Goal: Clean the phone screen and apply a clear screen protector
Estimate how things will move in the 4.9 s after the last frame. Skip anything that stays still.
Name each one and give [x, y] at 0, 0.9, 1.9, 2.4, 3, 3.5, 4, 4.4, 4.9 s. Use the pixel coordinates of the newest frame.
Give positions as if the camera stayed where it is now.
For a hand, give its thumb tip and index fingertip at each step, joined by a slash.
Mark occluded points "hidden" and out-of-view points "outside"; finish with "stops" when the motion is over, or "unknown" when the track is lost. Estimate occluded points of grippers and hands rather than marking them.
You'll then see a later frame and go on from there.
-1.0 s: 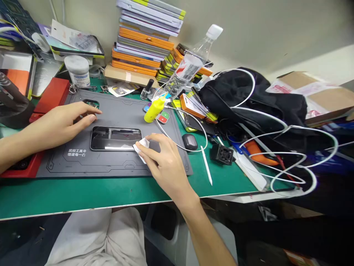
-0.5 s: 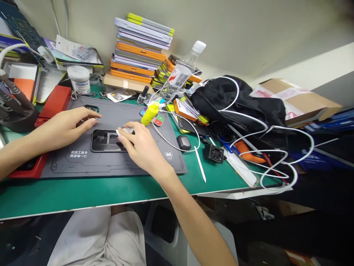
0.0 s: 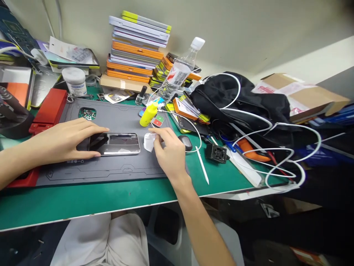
white cleaning wipe: [149, 141] [152, 133] [152, 133] [152, 133] [152, 133] [152, 133] [147, 139] [145, 137] [138, 148]
clear screen protector: [114, 144] [119, 144] [121, 145] [120, 144] [121, 144] [121, 143] [111, 124] [109, 111] [100, 111]
left hand: [100, 154]/[108, 132] [95, 151]/[109, 144] [93, 149]/[108, 144] [92, 149]/[108, 144] [92, 148]/[108, 143] [96, 149]/[107, 138] [90, 111]/[97, 116] [75, 92]/[93, 102] [81, 114]/[71, 71]
right hand: [158, 136]/[145, 132] [137, 147]/[129, 139] [137, 147]/[128, 139] [131, 151]/[128, 139] [131, 151]/[130, 138] [133, 143]/[130, 136] [154, 133]/[143, 128] [147, 137]/[143, 138] [143, 141]/[134, 144]

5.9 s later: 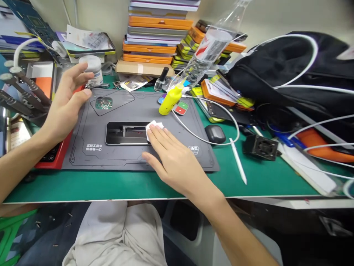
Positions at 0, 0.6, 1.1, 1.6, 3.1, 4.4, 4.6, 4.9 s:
white cleaning wipe: [154, 130] [147, 125] [144, 130] [139, 137] [151, 128] [147, 128] [143, 133] [136, 134]
left hand: [92, 91]/[89, 68] [94, 94]/[91, 71] [94, 98]/[93, 72] [95, 100]/[97, 76] [94, 98]/[92, 74] stops
right hand: [140, 155]/[142, 131] [136, 150]/[135, 126] [130, 158]/[132, 131] [125, 166]/[126, 135] [142, 155]/[139, 131] [128, 157]/[133, 130] [123, 163]/[129, 136] [110, 169]/[124, 136]

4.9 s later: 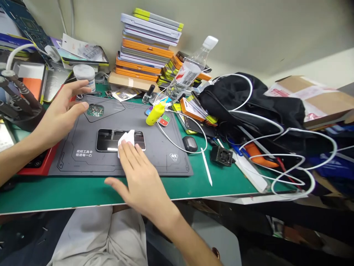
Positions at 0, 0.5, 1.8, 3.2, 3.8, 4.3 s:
white cleaning wipe: [127, 140] [105, 133] [167, 139] [178, 142] [187, 146] [195, 149]
clear screen protector: [104, 109] [104, 109] [100, 105] [110, 102] [120, 115] [122, 121]
left hand: [89, 104]/[89, 81] [87, 105]/[87, 81] [93, 118]/[83, 91] [100, 106]/[99, 82] [87, 122]/[104, 119] [91, 125]/[108, 131]
right hand: [100, 174]/[115, 142] [78, 165]/[94, 136] [171, 140]/[158, 132] [175, 134]/[162, 122] [173, 99]/[138, 119] [156, 111]/[134, 130]

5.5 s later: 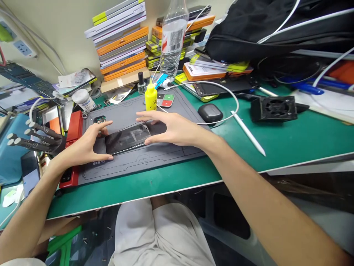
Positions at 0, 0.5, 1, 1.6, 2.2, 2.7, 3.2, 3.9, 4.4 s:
left hand: [113, 156]/[111, 122] [113, 154]/[111, 123] [113, 154]/[111, 124] [113, 153]/[112, 125] [113, 154]/[113, 126] [114, 153]/[113, 125] [115, 153]/[115, 126] [116, 156]/[119, 135] [117, 157]/[119, 136]
right hand: [143, 143]/[132, 115] [143, 143]/[131, 118] [143, 143]/[132, 121] [143, 144]/[133, 124] [143, 144]/[132, 123] [143, 144]/[133, 123] [145, 142]/[134, 123] [148, 143]/[135, 125] [147, 143]/[136, 125]

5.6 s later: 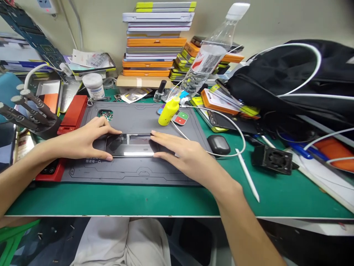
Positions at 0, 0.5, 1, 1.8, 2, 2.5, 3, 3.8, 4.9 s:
right hand: [154, 152]/[144, 140] [159, 153]/[146, 151] [160, 154]/[148, 152] [159, 153]/[151, 151] [159, 153]/[148, 151] [160, 154]/[149, 150] [158, 152]/[149, 150] [160, 155]/[146, 150] [163, 152]/[151, 150]

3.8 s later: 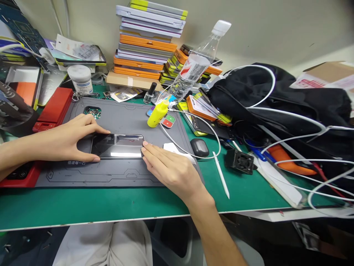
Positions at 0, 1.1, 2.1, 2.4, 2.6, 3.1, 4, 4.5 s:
white cleaning wipe: [175, 150] [175, 150] [175, 150] [175, 150] [175, 150] [175, 150] [164, 153] [132, 148]
right hand: [148, 157]/[134, 152] [151, 154]/[139, 151] [117, 162]/[115, 148] [127, 160]/[125, 148] [136, 160]/[133, 148] [142, 160]/[139, 148] [170, 157]/[164, 157] [146, 152]/[130, 150]

